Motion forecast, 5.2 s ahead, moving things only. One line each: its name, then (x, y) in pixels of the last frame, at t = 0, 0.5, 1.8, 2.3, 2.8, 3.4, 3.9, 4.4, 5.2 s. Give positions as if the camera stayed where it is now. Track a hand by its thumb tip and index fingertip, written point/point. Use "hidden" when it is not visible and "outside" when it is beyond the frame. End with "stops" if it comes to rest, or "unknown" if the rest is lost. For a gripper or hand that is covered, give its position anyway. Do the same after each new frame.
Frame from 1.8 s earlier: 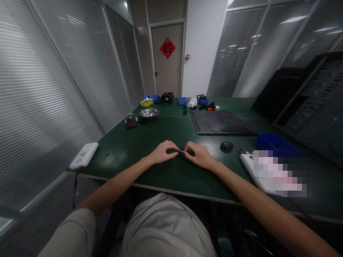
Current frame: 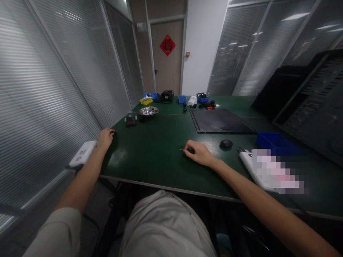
small black plastic part: (113, 133) (113, 133) (170, 148) (172, 150) (171, 149) (172, 150) (170, 147) (172, 149) (116, 136)
left hand: (114, 134)/(116, 132) (114, 134)/(116, 133) (173, 151)/(174, 150) (177, 152)/(179, 150) (176, 152)/(178, 151) (177, 153)/(179, 151) (175, 148)/(175, 147) (178, 154)/(178, 151) (119, 136)/(121, 134)

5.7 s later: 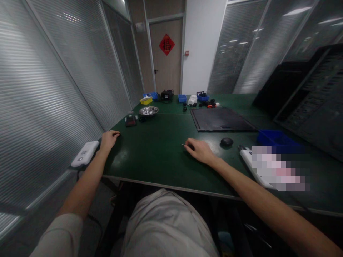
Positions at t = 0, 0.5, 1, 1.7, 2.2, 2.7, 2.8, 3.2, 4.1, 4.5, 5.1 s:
small black plastic part: (116, 135) (117, 135) (117, 135) (142, 138) (172, 147) (171, 147) (171, 147) (172, 149) (171, 147) (170, 147) (130, 135)
left hand: (119, 134)/(121, 134) (118, 135)/(121, 134) (118, 135)/(120, 135) (147, 140)/(148, 139) (177, 150)/(178, 147) (176, 150)/(178, 149) (176, 150)/(178, 148) (178, 152)/(179, 151) (173, 147)/(175, 146) (177, 151)/(178, 149) (133, 136)/(134, 134)
right hand: (186, 147)/(187, 147) (186, 147)/(187, 147) (186, 147)/(188, 148) (186, 149)/(187, 148) (186, 151)/(185, 150) (183, 151)/(182, 151) stops

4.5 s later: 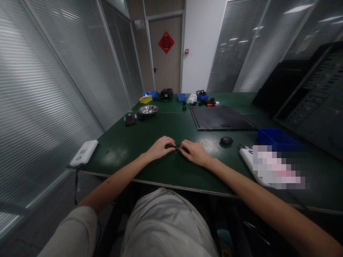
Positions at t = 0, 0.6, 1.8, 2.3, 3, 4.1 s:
small black plastic part: (170, 146) (129, 134) (113, 134) (135, 134) (170, 146) (171, 148)
left hand: (176, 150)/(177, 148) (132, 135)/(133, 133) (114, 134)/(114, 133) (137, 135)/(138, 135) (174, 149)/(176, 147) (176, 151)/(177, 149)

